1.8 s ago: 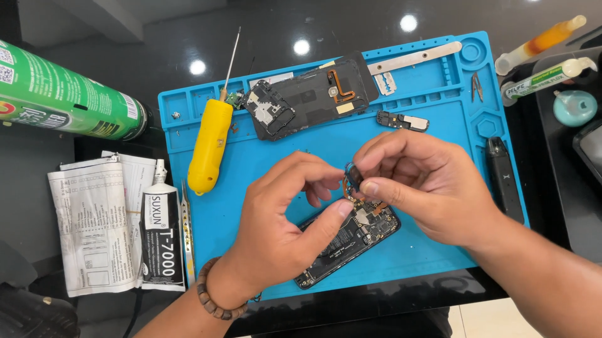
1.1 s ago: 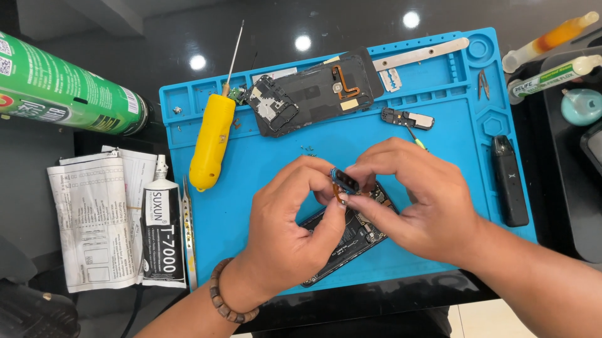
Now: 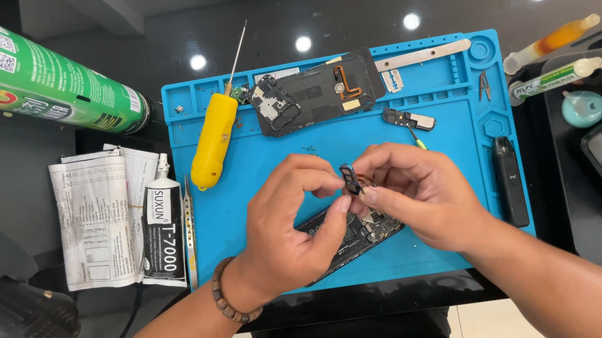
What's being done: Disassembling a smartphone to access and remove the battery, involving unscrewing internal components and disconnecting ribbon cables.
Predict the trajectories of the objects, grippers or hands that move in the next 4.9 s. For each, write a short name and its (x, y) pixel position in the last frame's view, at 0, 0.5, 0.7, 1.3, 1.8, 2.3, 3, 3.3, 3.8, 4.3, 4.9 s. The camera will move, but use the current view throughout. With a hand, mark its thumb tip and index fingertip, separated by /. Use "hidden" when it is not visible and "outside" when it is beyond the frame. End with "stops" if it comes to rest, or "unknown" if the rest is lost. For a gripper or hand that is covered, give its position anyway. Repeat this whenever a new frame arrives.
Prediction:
left hand: (341, 197)/(337, 189) (347, 196)/(348, 190) (343, 193)/(347, 191) (343, 190)/(346, 195) (351, 202)/(350, 178) (351, 196)/(352, 187) (349, 192)/(351, 187) (350, 191)/(352, 185) (345, 191)/(348, 188) (349, 193)/(351, 188) (347, 192)/(351, 184)
right hand: (364, 194)/(353, 178) (363, 198)/(356, 183) (365, 201)/(357, 186) (366, 203)/(359, 188) (361, 203)/(361, 183) (357, 207)/(365, 188) (356, 205)/(366, 188) (357, 204)/(366, 187) (353, 203)/(361, 189) (353, 208)/(359, 186) (354, 205)/(356, 186)

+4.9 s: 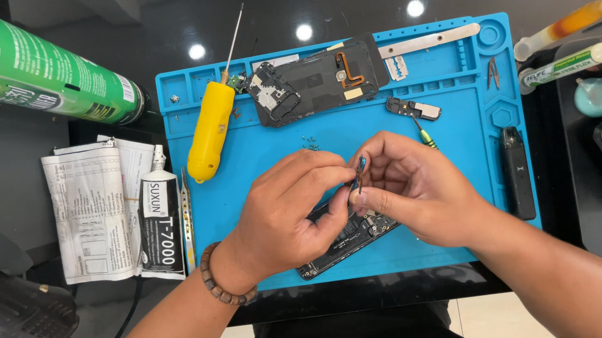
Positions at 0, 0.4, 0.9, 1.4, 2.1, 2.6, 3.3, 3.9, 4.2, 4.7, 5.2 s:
blue camera lens cover: (359, 174) (357, 174) (358, 175) (355, 176) (359, 186) (353, 181) (344, 180) (331, 183) (329, 191) (339, 178) (333, 180)
left hand: (348, 186)/(352, 177) (347, 185)/(349, 179) (340, 183)/(349, 182) (339, 186)/(347, 185) (354, 191)/(353, 167) (347, 189)/(346, 166) (338, 189)/(324, 186) (331, 196)/(317, 197) (312, 197)/(307, 200) (335, 186)/(316, 182) (332, 191)/(318, 184)
right hand: (355, 198)/(357, 179) (353, 199)/(357, 178) (351, 198)/(353, 180) (351, 199)/(351, 181) (369, 183)/(360, 174) (361, 187)/(362, 177) (354, 186)/(358, 179) (342, 197)/(347, 183) (343, 206)/(347, 190) (353, 186)/(356, 176) (343, 191)/(349, 180)

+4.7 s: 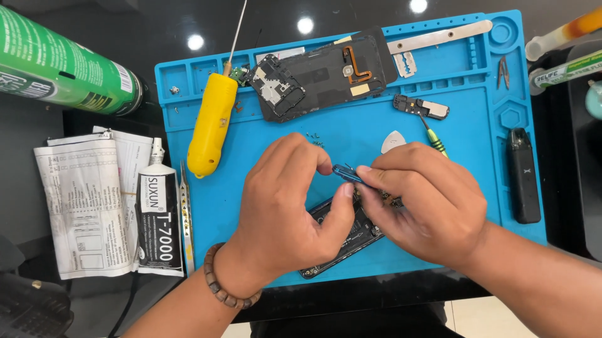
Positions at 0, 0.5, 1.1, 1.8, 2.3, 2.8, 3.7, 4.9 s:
blue camera lens cover: (349, 176) (342, 178) (339, 178) (357, 162) (353, 160) (262, 100) (280, 90) (287, 90)
opened blue smartphone: (352, 229) (352, 229) (352, 229) (352, 229) (352, 229) (352, 229) (352, 229) (349, 172)
left hand: (344, 184)/(325, 179) (342, 189)/(327, 181) (336, 192)/(326, 189) (346, 175)/(337, 176) (348, 168)/(339, 172) (257, 108)/(250, 121) (283, 110)/(281, 101) (356, 180)/(332, 127)
right hand: (362, 184)/(366, 174) (353, 189)/(359, 178) (349, 196)/(355, 185) (369, 170)/(366, 161) (371, 170)/(358, 158) (381, 156)/(377, 132) (377, 160)/(368, 146) (393, 146)/(392, 99)

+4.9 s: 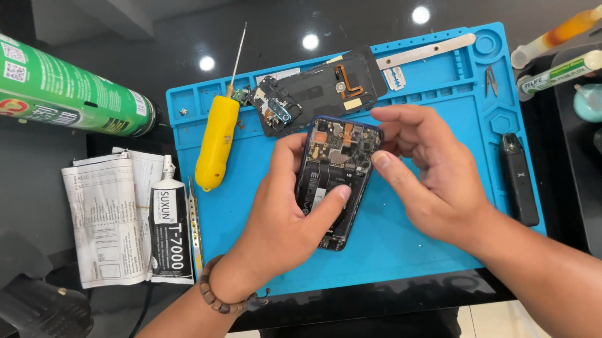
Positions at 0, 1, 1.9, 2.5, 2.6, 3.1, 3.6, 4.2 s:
opened blue smartphone: (335, 182) (347, 183) (360, 190) (361, 188) (361, 189) (360, 192) (338, 181) (343, 177)
left hand: (346, 189)/(323, 141) (351, 193)/(339, 143) (358, 201)/(347, 149) (359, 201)/(350, 149) (358, 203)/(349, 151) (345, 192)/(349, 151) (325, 183)/(319, 145) (332, 195)/(317, 145)
right hand: (380, 156)/(377, 114) (369, 163)/(370, 161) (360, 175)/(360, 169) (362, 172)/(362, 172) (362, 173)/(362, 171) (365, 182)/(367, 182) (384, 157)/(387, 143) (376, 172)/(392, 135)

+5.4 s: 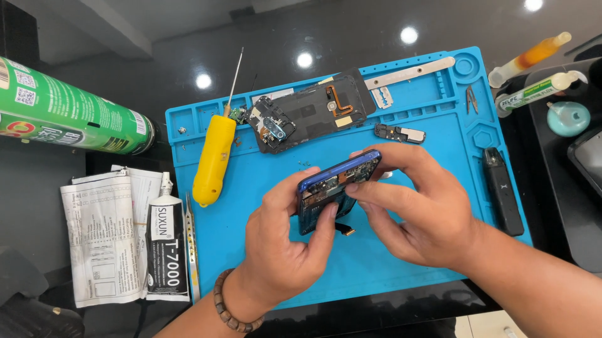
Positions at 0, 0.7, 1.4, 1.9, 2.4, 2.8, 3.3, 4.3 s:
opened blue smartphone: (331, 193) (325, 190) (311, 192) (314, 196) (319, 200) (321, 200) (325, 203) (336, 211)
triangular metal pry pick: (386, 175) (386, 175) (378, 169) (371, 171) (363, 173) (362, 175) (363, 179) (371, 184)
left hand: (334, 212)/(310, 173) (337, 207)/(304, 161) (328, 202)/(291, 147) (331, 205)/(295, 145) (338, 208)/(298, 147) (341, 212)/(301, 161) (345, 219)/(304, 171) (349, 233)/(312, 192)
right hand: (369, 192)/(351, 186) (368, 205)/(343, 207) (379, 179)/(377, 157) (377, 175)/(372, 172) (373, 175)/(373, 156) (373, 178)/(373, 162) (365, 183)/(378, 171) (366, 183)/(377, 178)

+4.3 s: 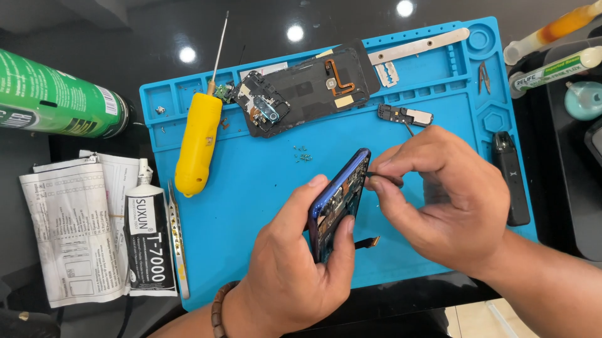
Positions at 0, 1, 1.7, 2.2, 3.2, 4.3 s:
triangular metal pry pick: (378, 177) (371, 167) (372, 169) (372, 167) (371, 162) (384, 161)
left hand: (351, 230)/(311, 186) (348, 227)/(311, 182) (347, 227)/(312, 182) (344, 224)/(308, 170) (345, 219)/(310, 166) (337, 206)/(305, 147)
right hand: (372, 176)/(386, 171) (369, 171)/(375, 160) (374, 173)/(387, 161) (376, 171)/(385, 156) (375, 169)/(383, 155) (396, 158)/(391, 146)

